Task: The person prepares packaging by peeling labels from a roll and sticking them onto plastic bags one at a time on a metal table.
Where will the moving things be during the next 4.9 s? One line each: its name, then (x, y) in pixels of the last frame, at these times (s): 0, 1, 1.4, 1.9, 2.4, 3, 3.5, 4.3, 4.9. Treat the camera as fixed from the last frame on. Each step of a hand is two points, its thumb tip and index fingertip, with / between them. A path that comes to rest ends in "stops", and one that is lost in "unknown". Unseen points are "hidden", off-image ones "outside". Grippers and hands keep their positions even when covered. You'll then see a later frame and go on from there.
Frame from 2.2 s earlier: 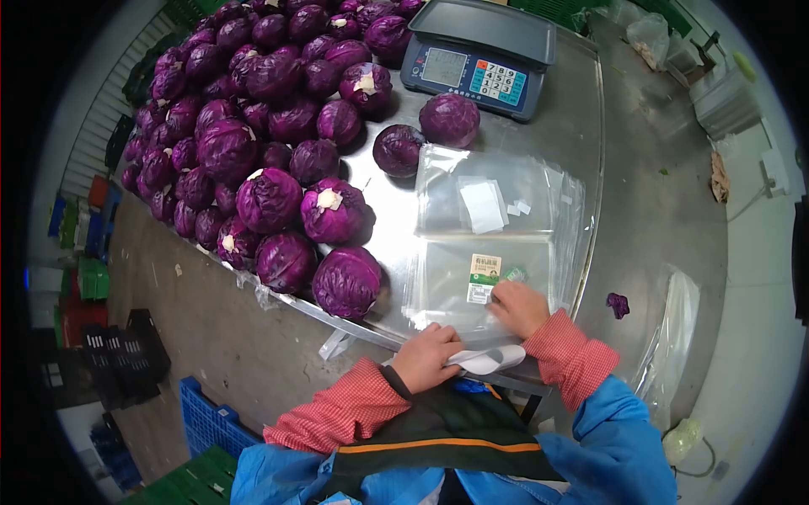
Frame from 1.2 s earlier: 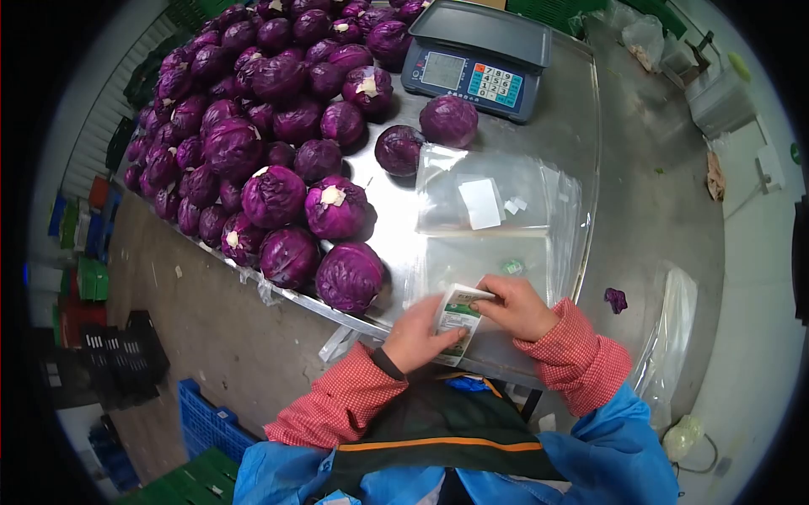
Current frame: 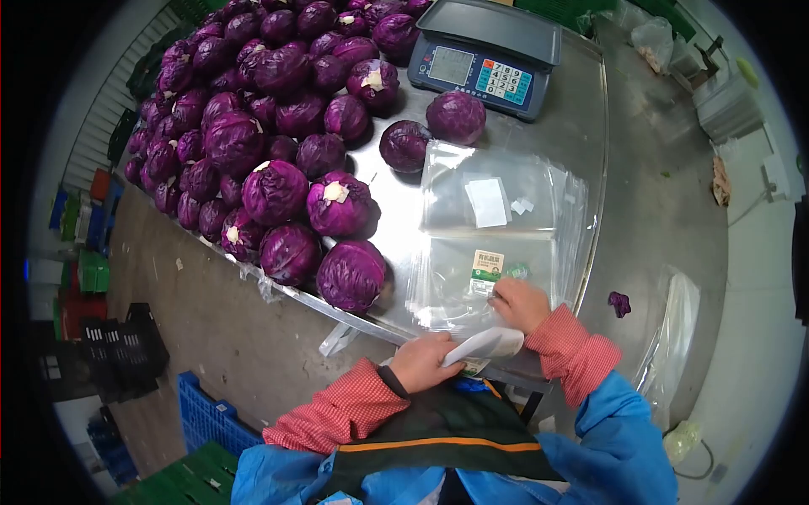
strip of labels on white backing: (484, 347) (462, 330) (483, 352) (492, 348) (495, 361) (465, 313) (468, 330) (489, 351) (503, 360)
clear plastic bag: (484, 283) (490, 190) (490, 190) (490, 190) (490, 190) hidden hidden hidden hidden
clear plastic bag: hidden (486, 281) (486, 281) (486, 281) (485, 282) (490, 197) (490, 190) stops
green and white label sticker: (485, 274) (486, 202) (486, 202) (486, 202) (486, 202) hidden hidden hidden hidden
green and white label sticker: hidden (469, 315) (486, 270) (484, 270) (485, 266) (485, 210) (487, 204) stops
green and white label sticker: hidden hidden hidden hidden hidden hidden (474, 317) (487, 272) (484, 260)
left hand: (459, 369)/(461, 351) (467, 296)/(467, 290) (462, 381)/(456, 371) (462, 356)/(462, 349) (456, 369)/(462, 356) (458, 339)/(459, 329) (469, 300)/(468, 289) (455, 364)/(456, 349) (462, 367)/(468, 354)
right hand: (491, 304)/(495, 290) (480, 302)/(483, 296) (494, 261)/(502, 246) (489, 306)/(500, 294) (497, 292)/(501, 290) (488, 253)/(497, 217) (484, 303)/(488, 292) (490, 304)/(501, 286) (495, 273)/(499, 273)

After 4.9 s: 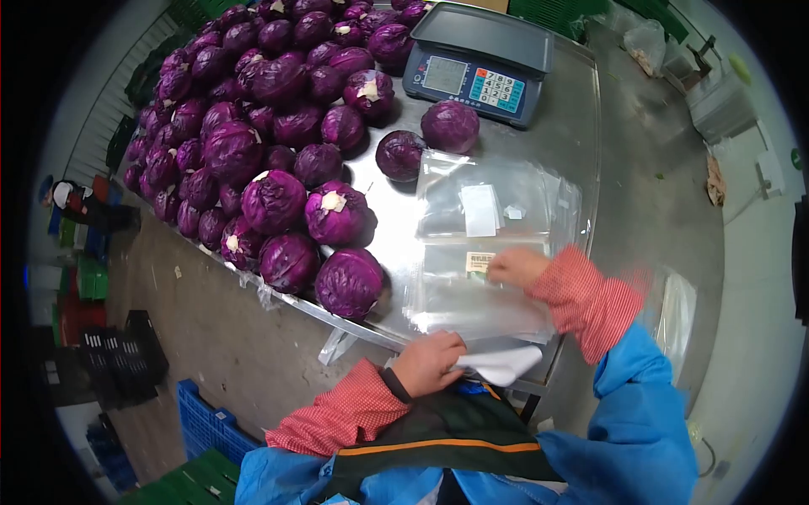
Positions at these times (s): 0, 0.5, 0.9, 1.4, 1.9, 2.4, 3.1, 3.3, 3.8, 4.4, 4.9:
strip of labels on white backing: (499, 364) (493, 350) (466, 316) (471, 337) (486, 336) (483, 364) (478, 342) (481, 337) (462, 327) stops
clear plastic bag: (480, 285) (479, 272) (484, 201) (484, 201) (484, 201) (484, 201) hidden hidden hidden hidden hidden
clear plastic bag: hidden hidden (475, 285) (475, 285) (475, 285) (478, 290) (488, 203) stops
green and white label sticker: (479, 266) (480, 255) (481, 214) (481, 214) (481, 214) (481, 214) hidden hidden hidden hidden hidden
green and white label sticker: hidden hidden hidden (483, 318) (483, 277) (485, 276) (489, 214) stops
left hand: (459, 371)/(465, 358) (459, 358)/(464, 344) (456, 343)/(455, 327) (477, 302)/(466, 293) (463, 376)/(461, 358) (453, 369)/(456, 355) (459, 356)/(458, 341) (461, 350)/(458, 336) (466, 310)/(462, 304) (454, 296)/(457, 298) (479, 328)/(476, 322)
right hand: (490, 278)/(494, 279) (500, 257)/(502, 252) (479, 315)/(478, 279) (484, 296)/(490, 283) (482, 279)/(492, 255) (489, 306)/(497, 300) (515, 197)/(521, 185) (515, 230)/(520, 213) (480, 311)/(483, 299) (458, 318)/(462, 302) (476, 313)/(476, 305)

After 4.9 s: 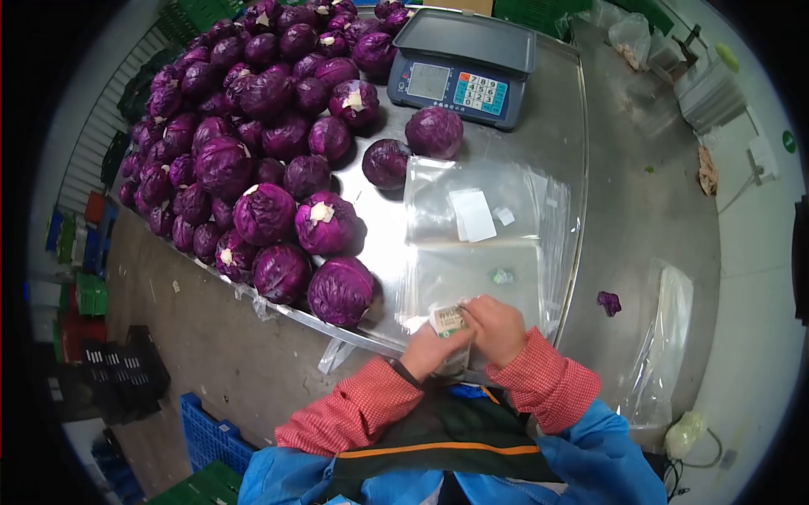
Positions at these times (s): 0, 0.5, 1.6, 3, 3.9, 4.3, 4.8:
strip of labels on white backing: (449, 336) (460, 333) (458, 333) (470, 352) (480, 357) (458, 330) (453, 339)
clear plastic bag: hidden hidden (469, 291) (469, 291) (472, 291) (471, 208) (471, 203)
green and white label sticker: (447, 322) (475, 284) (473, 217) (473, 217) (473, 217) hidden hidden
green and white label sticker: hidden hidden hidden (489, 278) (472, 277) (469, 216) (470, 216)
left hand: (469, 331)/(467, 325) (448, 371)/(438, 358) (451, 342)/(447, 321) (459, 377)/(455, 363) (449, 370)/(454, 358) (450, 350)/(447, 331) (452, 312)/(444, 317)
right hand: (465, 317)/(465, 309) (477, 285)/(488, 265) (458, 314)/(459, 288) (488, 265)/(495, 256) (482, 306)/(487, 303) (473, 255)/(485, 221) (467, 315)/(472, 305)

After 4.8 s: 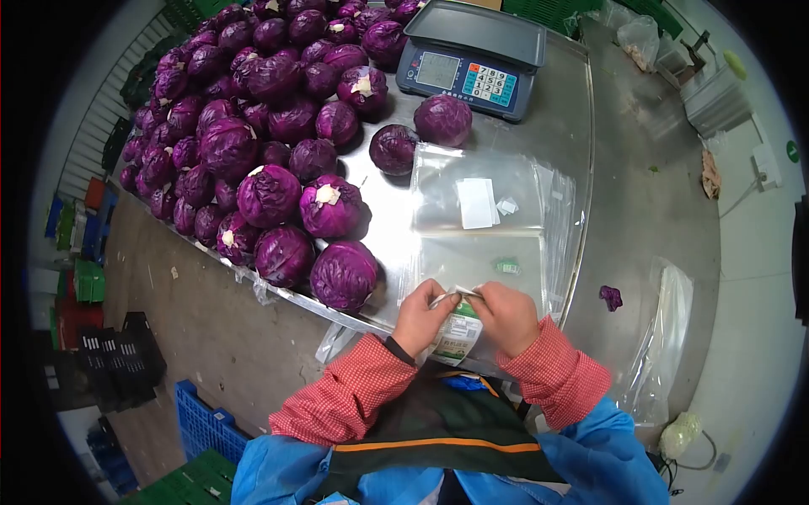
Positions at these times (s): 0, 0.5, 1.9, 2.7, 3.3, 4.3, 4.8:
strip of labels on white backing: (458, 326) (464, 320) (460, 315) (474, 362) (471, 343) (459, 317) (459, 319)
clear plastic bag: hidden hidden (473, 276) (473, 276) (475, 281) (475, 189) (475, 189)
green and white label sticker: (465, 314) (472, 270) (471, 203) (471, 203) (471, 203) hidden hidden
green and white label sticker: hidden hidden (469, 297) (478, 265) (472, 274) (470, 203) (470, 203)
left hand: (457, 298)/(448, 304) (453, 366)/(446, 355) (450, 315)/(445, 295) (449, 376)/(448, 361) (451, 345)/(455, 332) (446, 325)/(442, 309) (470, 319)/(465, 307)
right hand: (472, 302)/(477, 292) (468, 262)/(478, 247) (474, 294)/(475, 279) (480, 255)/(483, 245) (480, 301)/(489, 286) (474, 301)/(476, 281) (484, 282)/(487, 271)

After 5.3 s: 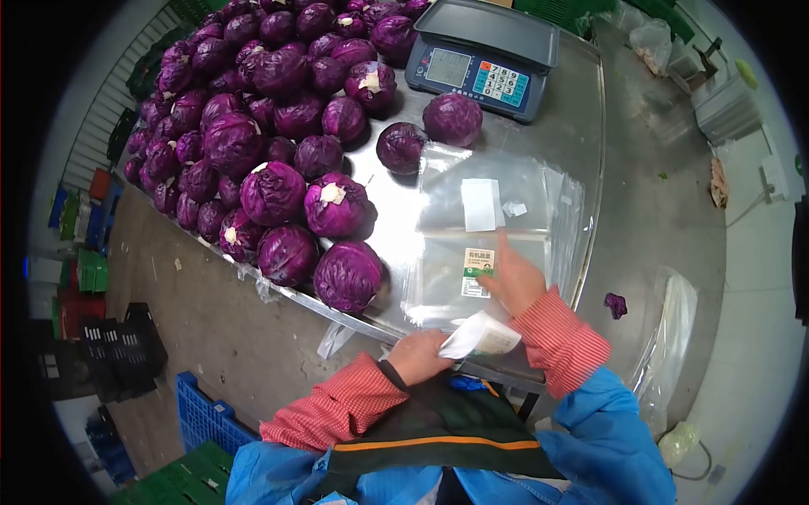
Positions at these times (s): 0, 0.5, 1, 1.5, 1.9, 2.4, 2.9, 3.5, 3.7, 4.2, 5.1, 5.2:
strip of labels on white backing: (479, 337) (488, 367) (489, 362) (463, 320) (465, 328) (453, 336) (461, 332) (481, 341) (478, 350) (483, 364) (483, 361) (481, 352)
clear plastic bag: (479, 282) (480, 282) (478, 280) (486, 192) (486, 192) (486, 192) (486, 192) (486, 192) (486, 192) (486, 192) hidden hidden
clear plastic bag: hidden hidden hidden (482, 279) (482, 279) (482, 279) (482, 279) (482, 279) (482, 279) (479, 282) (486, 233) (488, 197)
green and white label sticker: (478, 273) (477, 272) (478, 260) (481, 205) (481, 205) (481, 205) (481, 205) (481, 205) (481, 205) (481, 205) (481, 205) hidden
green and white label sticker: hidden hidden hidden hidden (469, 323) (458, 323) (467, 313) (513, 268) (482, 270) (479, 273) (486, 220) (486, 212)
left hand: (451, 359)/(452, 343) (457, 362)/(463, 350) (456, 360)/(461, 347) (458, 334)/(456, 322) (462, 298)/(454, 310) (458, 292)/(458, 300) (463, 303)/(463, 297) (473, 369)/(473, 353) (461, 374)/(460, 360) (452, 357)/(460, 346) (453, 356)/(459, 343) (455, 352)/(461, 338)
right hand: (482, 280)/(495, 256) (485, 302)/(495, 292) (504, 273)/(501, 265) (480, 309)/(481, 289) (478, 313)/(485, 300) (467, 314)/(472, 299) (472, 306)/(476, 295) (520, 255)/(517, 252) (495, 258)/(500, 246) (484, 308)/(494, 293) (511, 227)/(515, 221) (522, 173)/(532, 165)

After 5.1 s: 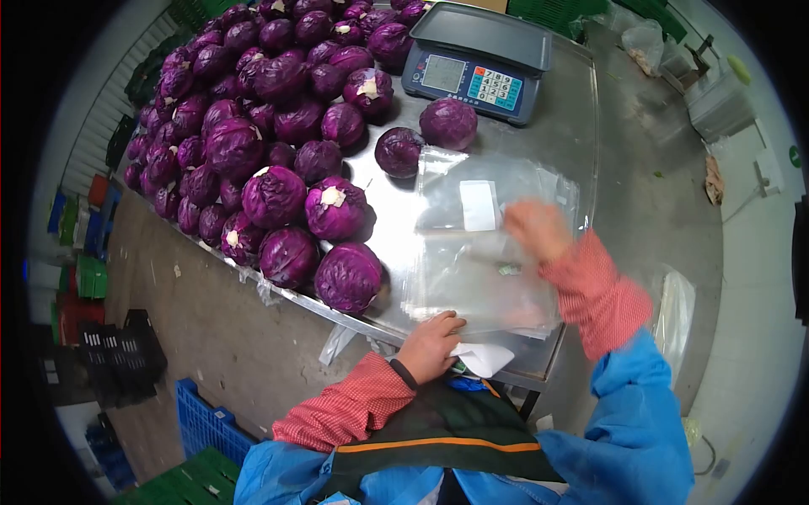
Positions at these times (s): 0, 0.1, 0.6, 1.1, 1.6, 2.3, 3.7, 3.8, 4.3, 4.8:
strip of labels on white backing: (483, 359) (480, 350) (458, 317) (457, 328) (484, 352) (483, 358) (454, 322) (454, 327) (472, 352) (485, 337)
clear plastic bag: (483, 234) (483, 197) (482, 194) (482, 194) (482, 194) (482, 194) hidden hidden hidden hidden
clear plastic bag: hidden (480, 281) (480, 281) (480, 281) (480, 281) (476, 281) (481, 193) stops
green and white label sticker: hidden hidden hidden (465, 318) (502, 265) (477, 269) (477, 207) stops
green and white label sticker: hidden hidden hidden hidden hidden hidden (460, 304) (459, 310) (476, 266) (478, 265)
left hand: (453, 355)/(458, 341) (455, 351)/(460, 336) (451, 339)/(453, 329) (457, 317)/(454, 299) (466, 388)/(464, 375) (451, 357)/(461, 343) (454, 318)/(442, 305) (458, 322)/(448, 306) (447, 377)/(448, 363) (456, 361)/(457, 349)
right hand: (507, 227)/(511, 220) (516, 173)/(526, 165) (468, 401)/(462, 327) (472, 314)/(476, 307) (509, 246)/(514, 244) (489, 294)/(491, 291) (468, 302)/(476, 291) (473, 302)/(478, 292) (475, 268)/(483, 247) (487, 290)/(489, 284)

